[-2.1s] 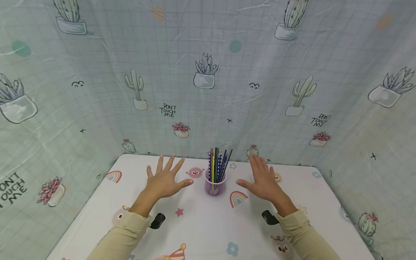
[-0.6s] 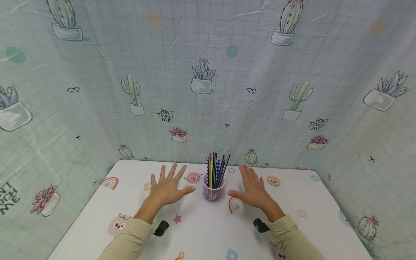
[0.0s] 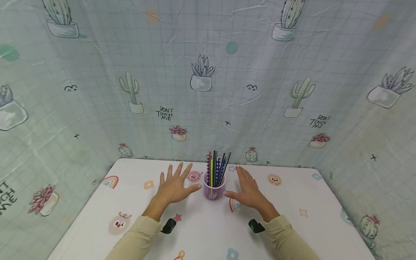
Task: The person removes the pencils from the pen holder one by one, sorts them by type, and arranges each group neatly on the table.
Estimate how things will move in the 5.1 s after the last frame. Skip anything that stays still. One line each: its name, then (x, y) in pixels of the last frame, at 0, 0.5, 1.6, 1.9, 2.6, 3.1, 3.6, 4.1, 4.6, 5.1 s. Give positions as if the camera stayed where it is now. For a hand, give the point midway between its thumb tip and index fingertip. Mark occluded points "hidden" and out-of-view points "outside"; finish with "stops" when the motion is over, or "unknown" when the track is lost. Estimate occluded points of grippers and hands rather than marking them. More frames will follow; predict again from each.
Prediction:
blue pencil with white dots: (208, 173) (208, 173) (208, 173) (208, 174) (208, 173) (205, 163) (198, 156) (186, 157) (172, 162) (163, 167)
left hand: (194, 175) (200, 173) (204, 161) (205, 161) (207, 162) (204, 150) (195, 142) (184, 142) (169, 146) (163, 152)
right hand: (230, 180) (224, 180) (213, 181) stops

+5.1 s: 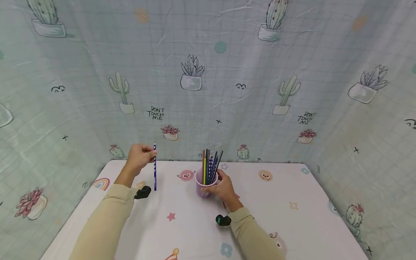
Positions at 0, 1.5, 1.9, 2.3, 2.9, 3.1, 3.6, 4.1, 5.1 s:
blue pencil with white dots: (155, 167) (139, 185) (133, 189) (132, 194) (133, 199) (132, 200) (133, 203) (130, 205) hidden
left hand: (155, 152) (143, 170) (137, 175) (136, 181) (136, 186) (136, 187) (138, 190) (134, 192) (161, 176)

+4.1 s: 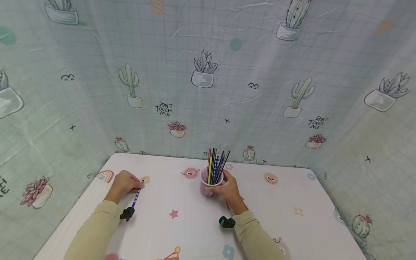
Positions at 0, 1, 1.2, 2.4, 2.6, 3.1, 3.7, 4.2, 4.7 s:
left hand: (138, 187) (166, 173) (174, 172) (205, 175) (207, 175) (209, 176) stops

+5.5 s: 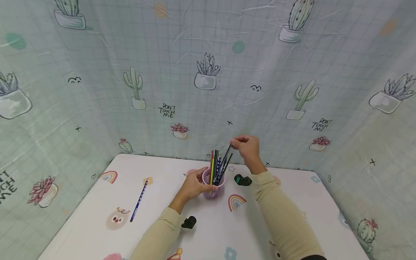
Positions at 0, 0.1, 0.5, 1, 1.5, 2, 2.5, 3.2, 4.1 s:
dark pencil with white eraser: (224, 160) (226, 158) (239, 155) (249, 160) (255, 166) (259, 172) (259, 176) (257, 183) (256, 193)
right hand: (230, 140) (233, 136) (243, 128) (248, 131) (251, 140) (253, 146) (254, 151) (252, 158) (250, 169)

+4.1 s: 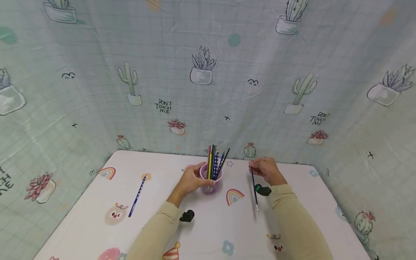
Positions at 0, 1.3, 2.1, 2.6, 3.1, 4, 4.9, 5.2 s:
dark pencil with white eraser: (254, 188) (249, 216) (247, 208) (246, 208) (249, 203) stops
right hand: (248, 164) (247, 177) (246, 181) (247, 181) (250, 183) (233, 178) (215, 177) (210, 177)

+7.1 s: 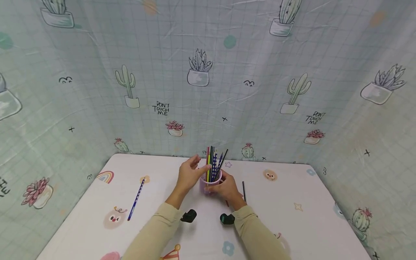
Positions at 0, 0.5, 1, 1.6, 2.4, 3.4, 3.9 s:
blue pencil with white dots: (214, 168) (214, 168) (217, 168) (216, 167) (207, 155) (195, 166) (188, 175)
left hand: (203, 160) (213, 161) (215, 161) (216, 158) (207, 143) (195, 153) (189, 161)

